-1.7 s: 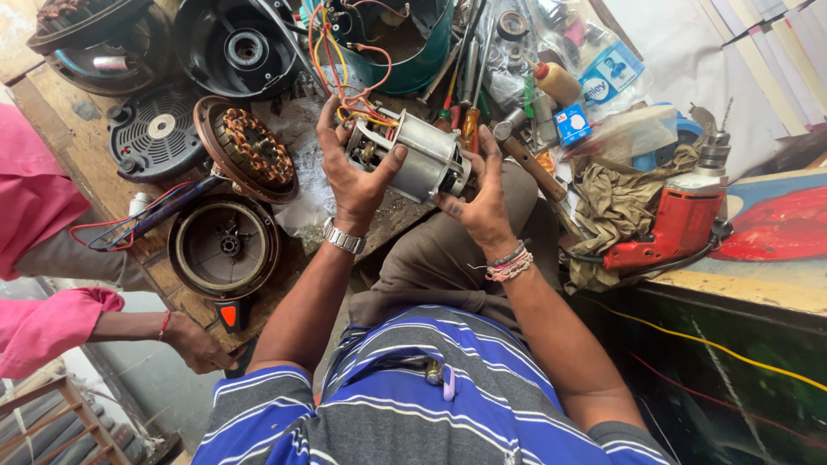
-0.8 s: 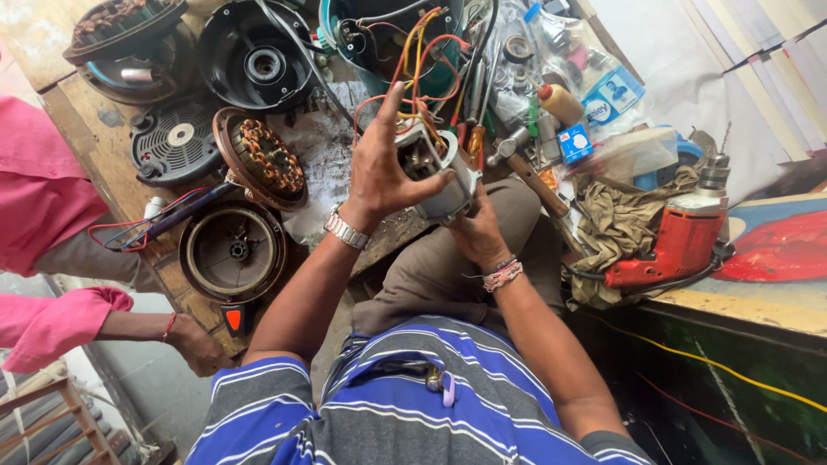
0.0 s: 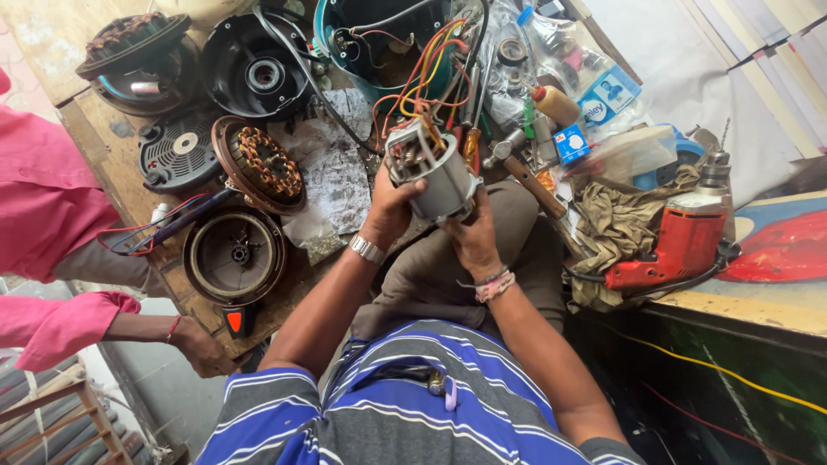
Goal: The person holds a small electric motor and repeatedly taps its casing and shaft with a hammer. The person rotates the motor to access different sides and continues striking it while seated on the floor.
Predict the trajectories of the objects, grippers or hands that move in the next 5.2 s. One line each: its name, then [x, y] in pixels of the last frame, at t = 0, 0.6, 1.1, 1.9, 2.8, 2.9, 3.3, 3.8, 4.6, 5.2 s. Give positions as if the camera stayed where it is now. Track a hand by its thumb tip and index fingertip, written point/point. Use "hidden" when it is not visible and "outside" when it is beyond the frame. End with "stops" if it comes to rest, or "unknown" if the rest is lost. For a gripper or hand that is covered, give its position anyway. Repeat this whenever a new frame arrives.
small silver electric motor with wires: [433, 171] [436, 174] [443, 172] [436, 166] [445, 172] [448, 172] [454, 175] [457, 177] [426, 168] [429, 169]
left hand: [424, 186]/[418, 139] [414, 179]/[417, 131] [425, 186]/[429, 140] [412, 165]/[419, 133] [422, 172]/[430, 134] [425, 179]/[432, 136] [439, 192]/[432, 134] [443, 194]/[430, 136] [393, 167]/[424, 144] [400, 167]/[426, 141]
right hand: [442, 221]/[464, 171] [451, 222]/[490, 176] [460, 219]/[497, 170] [456, 213]/[500, 166] [470, 215]/[495, 175] [480, 215]/[493, 174] [470, 225]/[501, 177] [466, 226]/[499, 183] [447, 215]/[480, 174] [449, 210]/[496, 165]

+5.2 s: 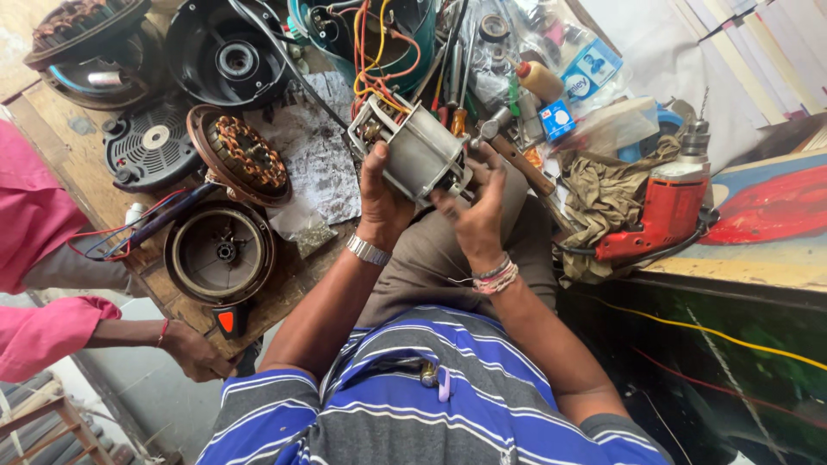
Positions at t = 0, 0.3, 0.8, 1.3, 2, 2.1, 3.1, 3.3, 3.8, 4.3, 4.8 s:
small silver electric motor with wires: [411, 149] [415, 149] [429, 155] [453, 143] [463, 146] [463, 146] [431, 160] [426, 146] [440, 144] [443, 146] [432, 146]
left hand: [380, 147]/[406, 119] [386, 153]/[403, 118] [441, 181]/[406, 111] [476, 177]/[406, 113] [500, 184]/[410, 127] [501, 183]/[411, 128] [441, 180]/[414, 125] [435, 168]/[411, 113] [458, 162]/[414, 117] [463, 162]/[420, 120] [443, 163]/[418, 121]
right hand: [434, 190]/[479, 141] [438, 190]/[470, 145] [449, 201]/[456, 166] [478, 201]/[454, 171] [497, 191]/[446, 169] [497, 193]/[447, 169] [473, 197]/[442, 172] [473, 186]/[434, 165] [474, 188]/[442, 170] [482, 190]/[454, 178] [477, 179]/[439, 166]

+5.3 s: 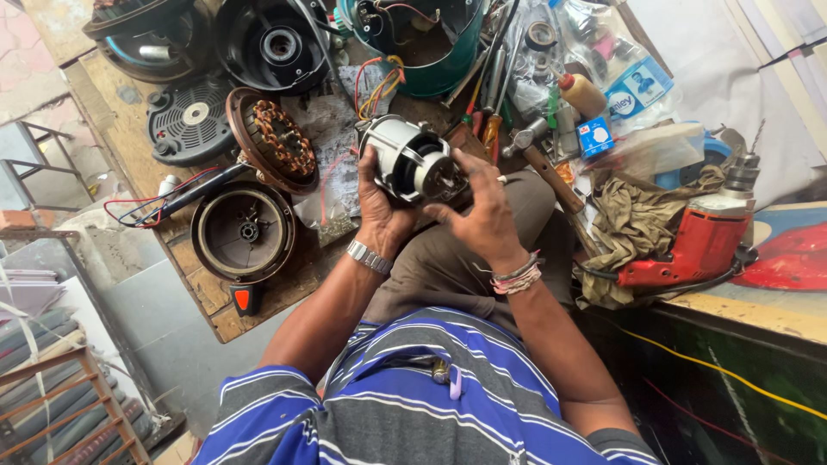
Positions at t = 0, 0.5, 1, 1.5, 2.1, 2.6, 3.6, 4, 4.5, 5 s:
small silver electric motor with wires: [408, 159] [390, 163] [387, 162] [386, 168] [391, 174] [393, 168] stops
ball-peen hammer with wooden handle: [547, 172] [547, 172] [547, 172] [547, 172] [547, 172] [547, 172] [546, 148] [466, 125] [441, 96] [436, 147]
left hand: [365, 147]/[401, 134] [348, 152]/[390, 144] [377, 191]/[325, 158] [380, 191]/[342, 132] [395, 208]/[354, 122] [387, 211]/[359, 121] [394, 202]/[363, 107] stops
right hand: [427, 209]/[460, 152] [402, 191]/[411, 139] [402, 194]/[408, 141] [406, 206]/[409, 156] [417, 223]/[420, 189] [491, 166]/[505, 146] [537, 145]/[551, 126] [481, 142]/[475, 114] [446, 124]/[439, 94] [456, 160]/[445, 138]

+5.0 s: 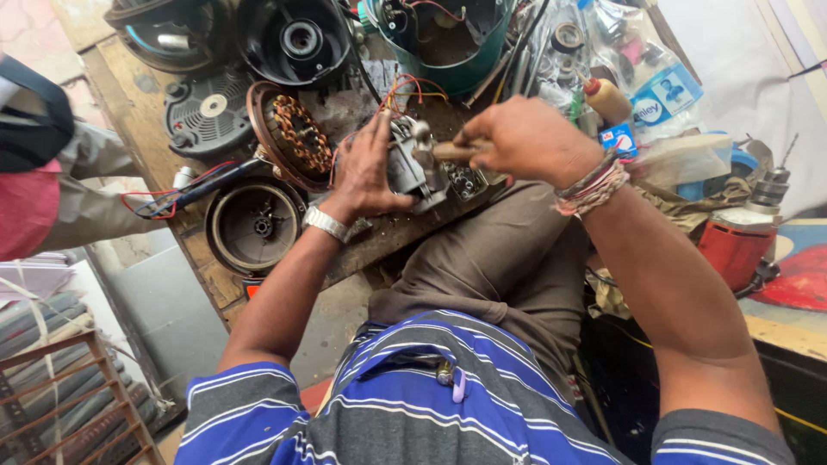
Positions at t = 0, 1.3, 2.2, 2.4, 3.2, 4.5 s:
ball-peen hammer with wooden handle: [459, 152] [466, 143] [497, 111] [484, 164] [465, 136] [464, 103]
left hand: [407, 201]/[382, 107] [409, 203]/[399, 103] [396, 208]/[382, 114] [397, 210]/[383, 113] [404, 211]/[393, 113] [397, 211]/[375, 114]
right hand: [475, 165]/[465, 141] [472, 157]/[464, 131] [499, 132]/[495, 103] [490, 177]/[482, 153] [470, 157]/[464, 138] [475, 127]/[472, 97]

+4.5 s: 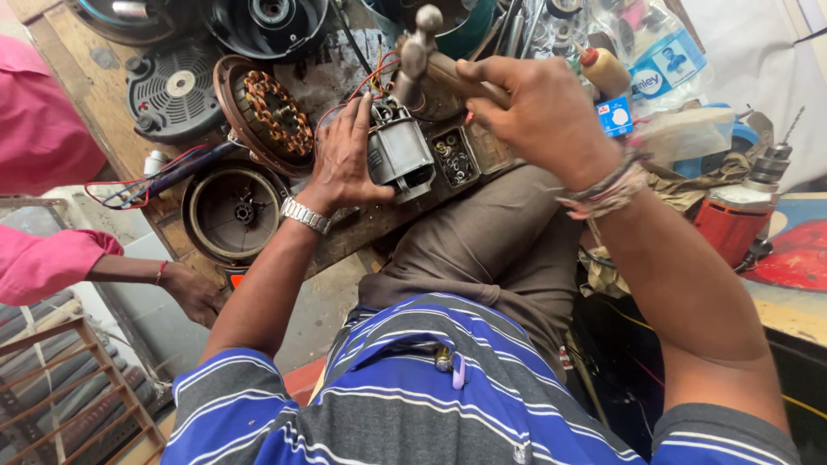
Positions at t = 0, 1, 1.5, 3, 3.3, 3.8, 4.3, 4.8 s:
ball-peen hammer with wooden handle: [457, 78] [449, 87] [455, 149] [524, 68] [528, 82] stops
small hinged metal tin of washers: [468, 152] [468, 152] [468, 152] [468, 152] [468, 152] [475, 149] [787, 56] [693, 12]
left hand: [390, 196]/[363, 94] [401, 197]/[384, 94] [400, 197]/[386, 92] [397, 206]/[377, 106] [397, 208]/[383, 111] [398, 204]/[384, 106] [402, 189]/[388, 94] [400, 191]/[391, 95]
right hand: [470, 104]/[466, 71] [461, 113]/[466, 91] [474, 167]/[465, 140] [529, 95]/[542, 74] [490, 157]/[506, 133] [447, 177]/[470, 144] [743, 82]/[790, 62] [673, 41]/[695, 18]

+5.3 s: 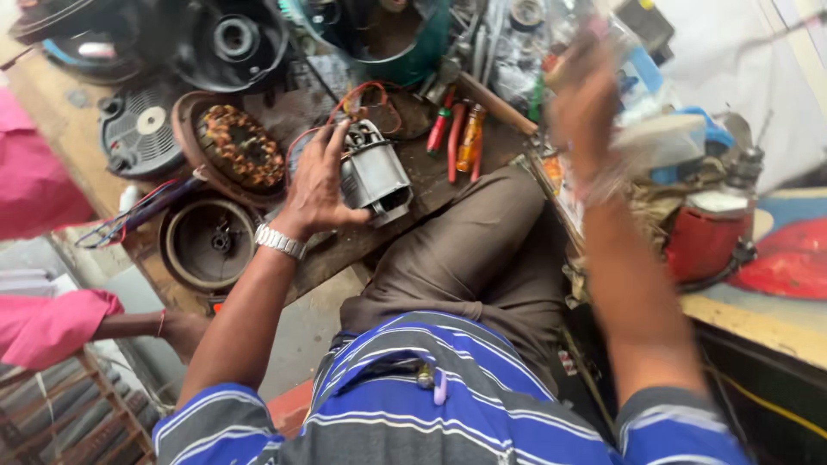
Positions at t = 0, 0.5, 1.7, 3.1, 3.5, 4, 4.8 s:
small silver electric motor with wires: [373, 174] [369, 173] [353, 176] [360, 175] [363, 176] stops
ball-peen hammer with wooden handle: [486, 99] [486, 99] [469, 105] [405, 124] [411, 176] [418, 162] [414, 185]
left hand: [370, 218]/[340, 123] [360, 203]/[338, 106] [356, 218]/[326, 122] [362, 209]/[324, 114] [365, 212]/[333, 114] [362, 217]/[333, 119] [359, 217]/[344, 115]
right hand: [558, 65]/[573, 54] [388, 205]/[396, 186] [457, 126]/[463, 91] [423, 151]/[416, 123] [425, 193]/[412, 163] [439, 186]/[430, 158] [432, 200]/[424, 173]

